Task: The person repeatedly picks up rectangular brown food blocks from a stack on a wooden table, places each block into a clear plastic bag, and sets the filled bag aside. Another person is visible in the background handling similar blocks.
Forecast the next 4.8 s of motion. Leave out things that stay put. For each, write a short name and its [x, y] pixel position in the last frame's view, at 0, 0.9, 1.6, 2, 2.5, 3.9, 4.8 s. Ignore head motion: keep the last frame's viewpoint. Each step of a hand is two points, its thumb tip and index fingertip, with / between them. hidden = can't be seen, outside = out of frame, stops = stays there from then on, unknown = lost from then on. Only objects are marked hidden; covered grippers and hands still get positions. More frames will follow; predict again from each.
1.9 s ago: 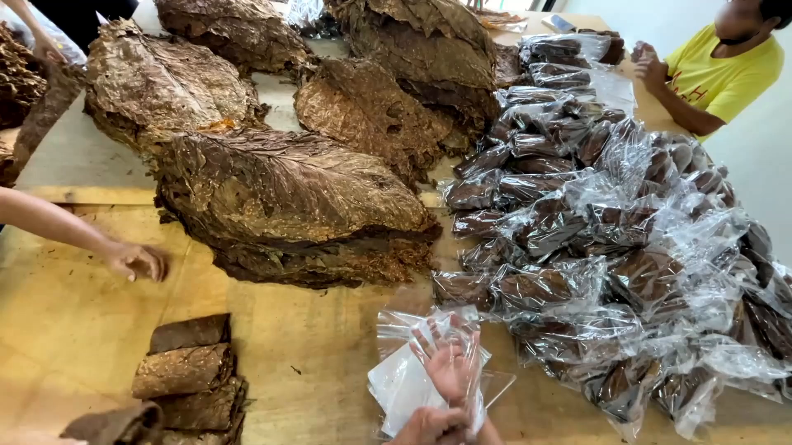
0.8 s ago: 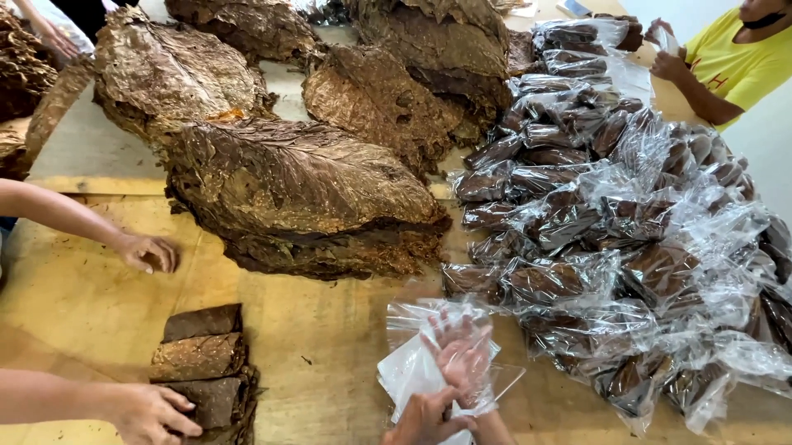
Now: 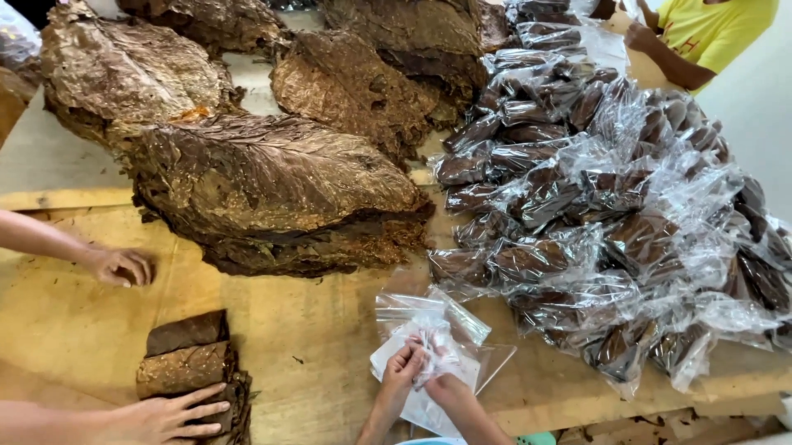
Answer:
dark brown rolled leaf block: [204, 414] [204, 414] [184, 405] [163, 417] [268, 375] [388, 399] [383, 386]
clear plastic bag: [427, 346] [396, 345] [416, 329] [431, 277] [397, 319] [394, 327] [377, 325]
left hand: [423, 350]/[423, 360] [363, 340]/[363, 330] [169, 401]/[144, 440] [146, 415]/outside [258, 363]/[224, 366] [378, 368]/[373, 351] [358, 364]/[362, 366]
right hand: [427, 381]/[422, 390] [426, 359]/[419, 351] [434, 350]/[431, 336] [453, 323]/[458, 309] [405, 342]/[398, 326] [399, 376]/[398, 373] [392, 377]/[406, 372]

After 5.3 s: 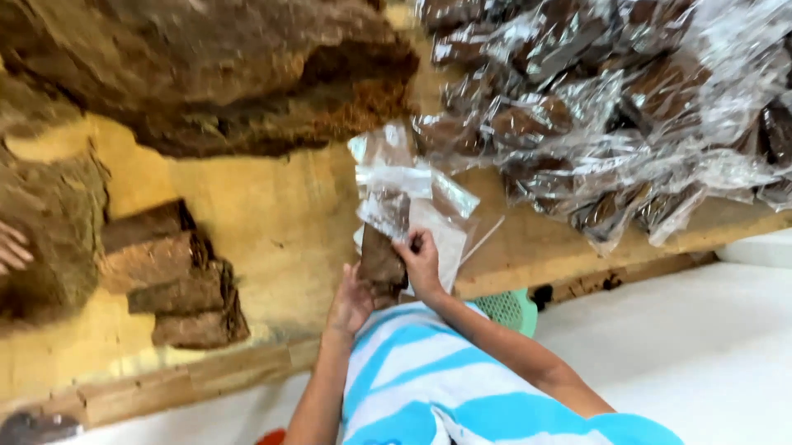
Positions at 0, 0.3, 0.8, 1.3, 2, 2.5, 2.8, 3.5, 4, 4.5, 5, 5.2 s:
dark brown rolled leaf block: [384, 241] [394, 231] [375, 250] [383, 248] [362, 225] [365, 227] [358, 230] [420, 242] [607, 98] hidden hidden hidden
clear plastic bag: [386, 183] [404, 170] [387, 202] [384, 210] [365, 216] [371, 229] [364, 231] [406, 241] [609, 98] hidden hidden hidden
left hand: [347, 263]/[368, 256] [357, 279]/[370, 265] [372, 268]/[356, 250] [384, 269]/[370, 251] [366, 254]/[366, 250] [370, 265]/[350, 245] [351, 251]/[329, 233] [336, 268]/[338, 245] [310, 258]/[313, 249] [331, 260]/[333, 250] [339, 264]/[341, 254] [343, 263]/[346, 253]
right hand: [395, 241]/[410, 240] [404, 233]/[420, 234] [391, 242]/[403, 230] [371, 255]/[364, 246] [384, 282]/[387, 277] [376, 316]/[378, 314] [381, 326]/[382, 319] [424, 248]/[423, 237] [551, 138]/[585, 136] [450, 228]/[464, 208] [452, 195]/[454, 198] [454, 196]/[466, 183]

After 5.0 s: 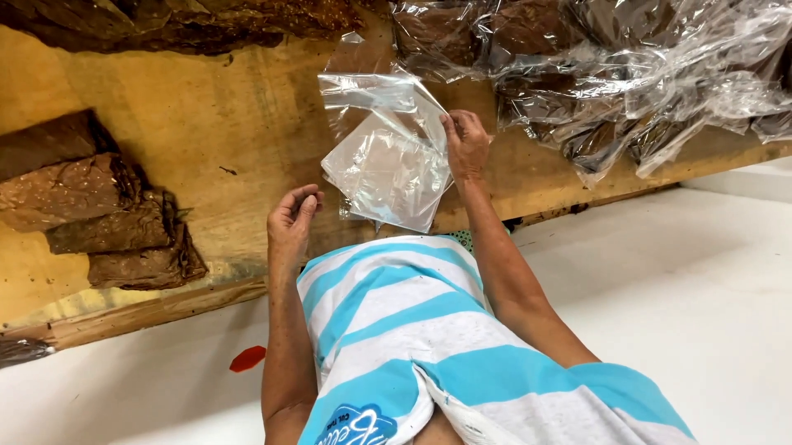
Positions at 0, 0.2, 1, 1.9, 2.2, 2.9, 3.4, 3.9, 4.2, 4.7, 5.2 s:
light brown speckled leaf block: [68, 192] [68, 192] [68, 192] [68, 192] [68, 192] [68, 192] [68, 192] [68, 192] [68, 192] [68, 192] [91, 182]
clear plastic bag: [408, 155] [403, 154] [405, 180] [344, 200] [347, 192] [330, 190] [285, 154] [322, 180] [320, 185] [329, 210] [415, 143]
left hand: [312, 197]/[314, 185] [317, 197]/[319, 184] [334, 200]/[333, 186] [295, 185]/[293, 192] [289, 190]/[287, 192] [269, 182]/[250, 179] [370, 197]/[360, 190] [324, 192]/[321, 195] [330, 184]/[330, 186] [325, 168]/[327, 173] [82, 198]/[56, 153]
right hand: [442, 115]/[443, 119] [445, 117]/[459, 101] [422, 173]/[420, 179] [412, 179]/[413, 164] [428, 162]/[429, 159] [403, 166]/[406, 168] [368, 182]/[370, 185] [386, 167]/[384, 181] [367, 205]/[378, 187] [375, 192]/[383, 186] [454, 132]/[460, 134]

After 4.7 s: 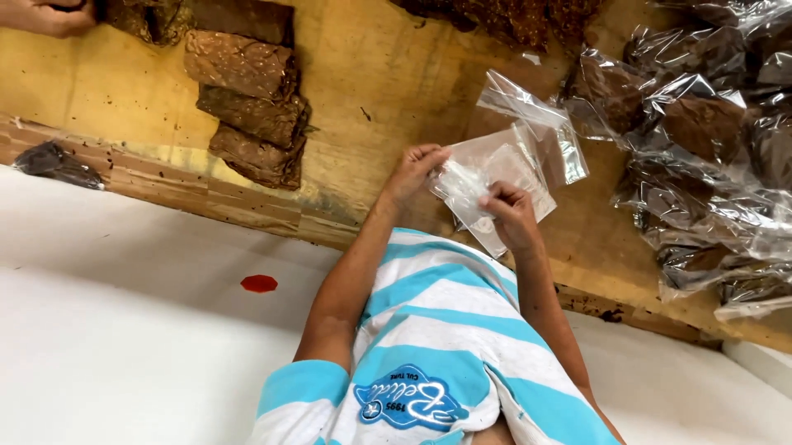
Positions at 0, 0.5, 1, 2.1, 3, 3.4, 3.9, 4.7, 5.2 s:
light brown speckled leaf block: [241, 66] [255, 64] [246, 61] [492, 176] [470, 183] [456, 176] [468, 180] [470, 176] [467, 185]
clear plastic bag: [463, 187] [574, 163] [577, 151] [533, 141] [503, 120] [480, 126] [503, 123] [489, 126] [492, 132]
left hand: [452, 152]/[451, 157] [242, 74]/[247, 28] [232, 75]/[241, 59] [487, 188]/[501, 158] [480, 170]/[483, 155] [462, 156]/[465, 149] [475, 172]/[474, 132] [479, 159]/[462, 139] [465, 152]/[461, 145]
right hand: [480, 195]/[489, 194] [589, 180]/[592, 184] [565, 168]/[577, 170] [510, 158]/[506, 144] [496, 177]/[506, 169] [495, 181]/[490, 182] [502, 153]/[515, 147] [493, 186]/[482, 165] [474, 187]/[480, 185]

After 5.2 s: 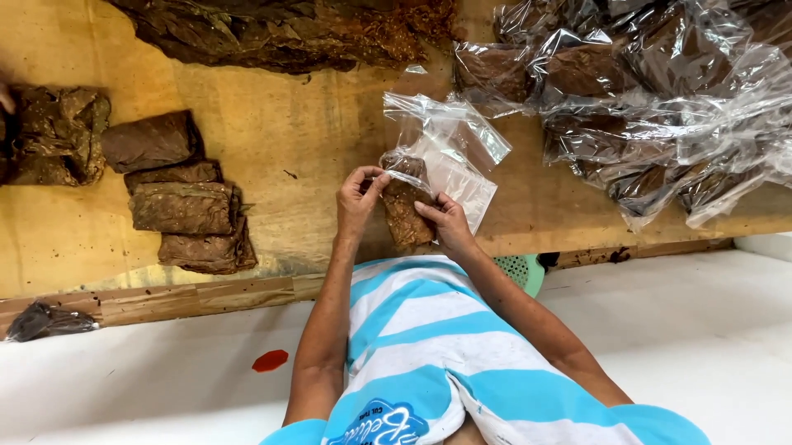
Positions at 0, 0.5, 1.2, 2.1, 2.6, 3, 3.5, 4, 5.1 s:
light brown speckled leaf block: [407, 201] [427, 178] [396, 168] [373, 161] [367, 149] [366, 140] [351, 155] [398, 161] [391, 160]
clear plastic bag: [407, 148] [423, 152] [401, 142] [371, 154] [368, 143] [369, 157] [353, 175] [380, 185] [394, 184]
left hand: [389, 176]/[383, 170] [403, 216]/[400, 212] [393, 188]/[395, 195] [396, 197]/[385, 194] [389, 197]/[391, 159] [383, 186]/[380, 141] [369, 159]/[344, 127] [396, 206]/[389, 174] [401, 178]/[393, 162]
right hand: [414, 202]/[419, 197] [436, 181]/[441, 178] [410, 199]/[421, 206] [382, 205]/[394, 179] [395, 212]/[397, 208] [396, 230]/[397, 227] [371, 263]/[377, 260] [422, 168]/[426, 151] [408, 208]/[414, 177]

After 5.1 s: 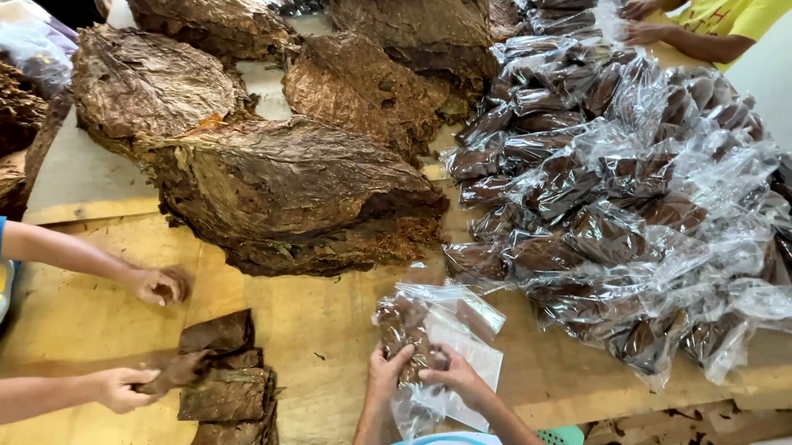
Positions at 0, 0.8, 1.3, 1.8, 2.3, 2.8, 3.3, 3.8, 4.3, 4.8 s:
light brown speckled leaf block: [403, 334] [426, 330] [479, 220] stops
clear plastic bag: [408, 356] [437, 346] [485, 220] stops
clear plastic bag: [452, 303] [452, 303] [452, 303] [452, 303] [452, 303] [432, 301] [436, 283] [435, 314] [410, 336] [406, 333]
left hand: [412, 346]/[404, 334] [386, 368]/[385, 362] [383, 371]/[384, 366] [388, 370]/[389, 364] [390, 379]/[390, 373] [384, 375]/[384, 368] [394, 367]/[395, 361] [405, 348]/[409, 345] [413, 343]/[407, 347] [420, 348]/[402, 369]
right hand: [419, 372]/[423, 345] [467, 320]/[460, 316] [746, 196]/[744, 194] [480, 353]/[492, 327] [465, 364]/[469, 344] [446, 304]/[452, 301] [464, 290]/[469, 293] [484, 306]/[474, 306] [448, 352]/[466, 331] [431, 358]/[435, 360]

